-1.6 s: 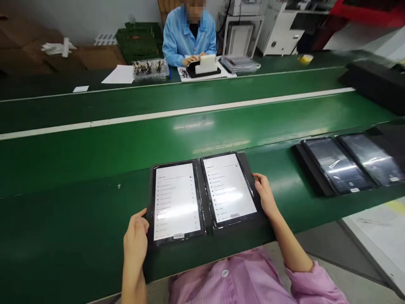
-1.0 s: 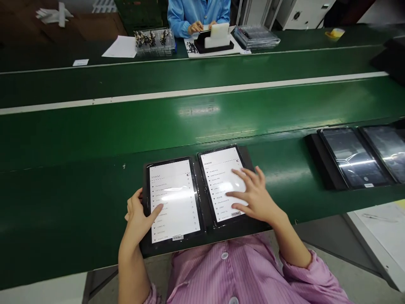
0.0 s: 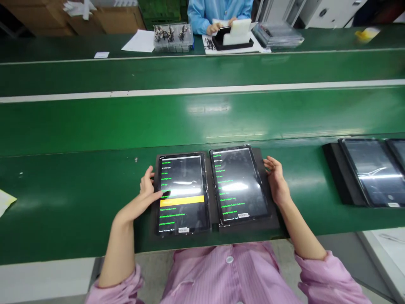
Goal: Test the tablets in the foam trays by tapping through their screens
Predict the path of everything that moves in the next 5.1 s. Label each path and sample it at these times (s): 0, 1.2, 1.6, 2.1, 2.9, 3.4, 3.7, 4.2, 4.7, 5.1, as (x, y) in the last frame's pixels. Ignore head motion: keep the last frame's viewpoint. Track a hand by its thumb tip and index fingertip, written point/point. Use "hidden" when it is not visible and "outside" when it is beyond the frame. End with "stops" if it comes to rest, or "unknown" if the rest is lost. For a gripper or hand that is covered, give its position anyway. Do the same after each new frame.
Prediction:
black foam tray with two tablets: (212, 193) (211, 191) (210, 192) (210, 191) (209, 192) (209, 192) (209, 193) (205, 183) (205, 183) (208, 191)
left hand: (163, 186)/(149, 165) (192, 158)/(196, 154) (196, 150)/(196, 155) (198, 151)/(194, 156) (195, 157)/(193, 155) (199, 148)/(202, 154) (202, 147)/(196, 154) (197, 148)/(195, 150) (196, 149)/(194, 150) (193, 155)/(195, 151)
right hand: (278, 169)/(267, 157) (251, 149)/(243, 143) (235, 176)/(230, 183) (248, 149)/(235, 153) (253, 145)/(240, 151) (245, 128)/(237, 145) (234, 136)/(238, 148) (236, 142)/(237, 143) (236, 139)/(237, 142) (238, 144)/(237, 145)

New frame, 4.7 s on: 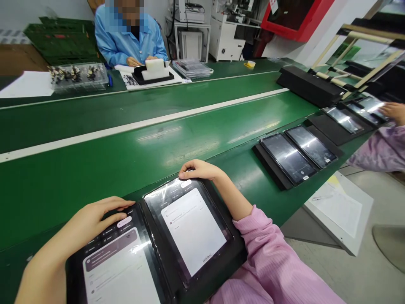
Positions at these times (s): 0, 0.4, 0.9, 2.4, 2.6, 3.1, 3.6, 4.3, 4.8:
black foam tray with two tablets: (154, 249) (162, 256) (169, 259) (169, 257) (170, 257) (170, 256) (170, 258) (171, 257) (173, 254)
left hand: (131, 210)/(134, 206) (129, 219)/(135, 207) (132, 221)/(136, 212) (142, 245)/(149, 230) (141, 245)/(148, 228) (145, 253)/(153, 221) (130, 256)/(139, 208) (72, 253)/(90, 235) (79, 230)/(73, 233)
right hand: (176, 179)/(181, 179) (180, 183)/(183, 181) (186, 190)/(186, 183) (204, 197)/(210, 192) (204, 197)/(209, 190) (203, 205)/(204, 178) (203, 200)/(209, 173) (209, 182)/(200, 175) (209, 180)/(199, 176)

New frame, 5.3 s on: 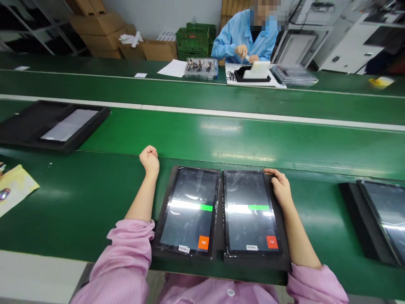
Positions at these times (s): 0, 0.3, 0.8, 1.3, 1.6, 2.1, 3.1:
black foam tray with two tablets: (220, 217) (220, 216) (220, 215) (220, 216) (218, 213) (231, 184) (229, 186)
left hand: (155, 151)/(152, 153) (162, 147)/(161, 149) (176, 191)/(191, 167) (177, 186)/(187, 167) (153, 204)/(149, 182) (197, 210)/(189, 181) (219, 216)/(230, 213)
right hand: (272, 181)/(263, 172) (272, 181)/(262, 172) (271, 181)/(262, 171) (271, 181)/(262, 172) (279, 192)/(281, 180) (271, 192)/(280, 174) (234, 215)/(230, 211)

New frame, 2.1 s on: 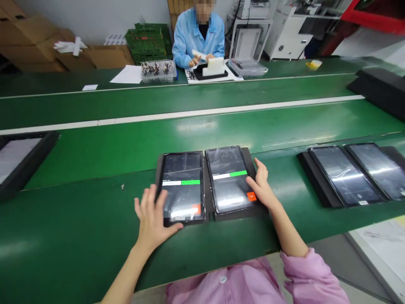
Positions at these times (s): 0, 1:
left hand: (180, 218)/(165, 192) (203, 217)/(213, 211)
right hand: (245, 181)/(250, 161) (217, 211)/(213, 209)

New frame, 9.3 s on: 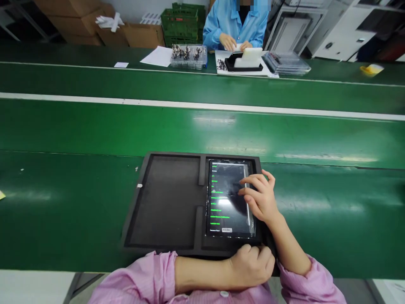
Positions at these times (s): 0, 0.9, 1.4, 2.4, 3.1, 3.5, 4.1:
left hand: (267, 261)/(262, 258) (270, 298)/(267, 294) (268, 302)/(265, 295) (268, 299)/(263, 294) (267, 298)/(262, 293) (267, 270)/(279, 261) (264, 265)/(274, 249)
right hand: (246, 194)/(239, 197) (221, 180)/(219, 169) (216, 173)/(216, 157) (254, 192)/(237, 188) (247, 179)/(233, 176) (240, 159)/(234, 157) (249, 153)/(240, 158)

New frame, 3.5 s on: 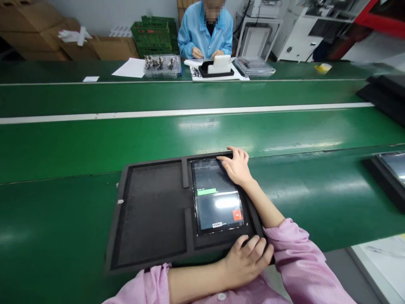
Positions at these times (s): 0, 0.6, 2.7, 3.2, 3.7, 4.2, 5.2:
black foam tray with one tablet: (185, 207) (186, 207) (186, 197) (184, 200) (183, 202) (181, 193) (184, 203)
left hand: (261, 263)/(270, 252) (258, 260)/(264, 242) unknown
right hand: (223, 160)/(218, 159) (230, 154)/(223, 159) (220, 146)/(222, 148) (217, 162)/(215, 165) (218, 158)/(219, 162) (210, 165)/(218, 160) (217, 171)/(219, 157)

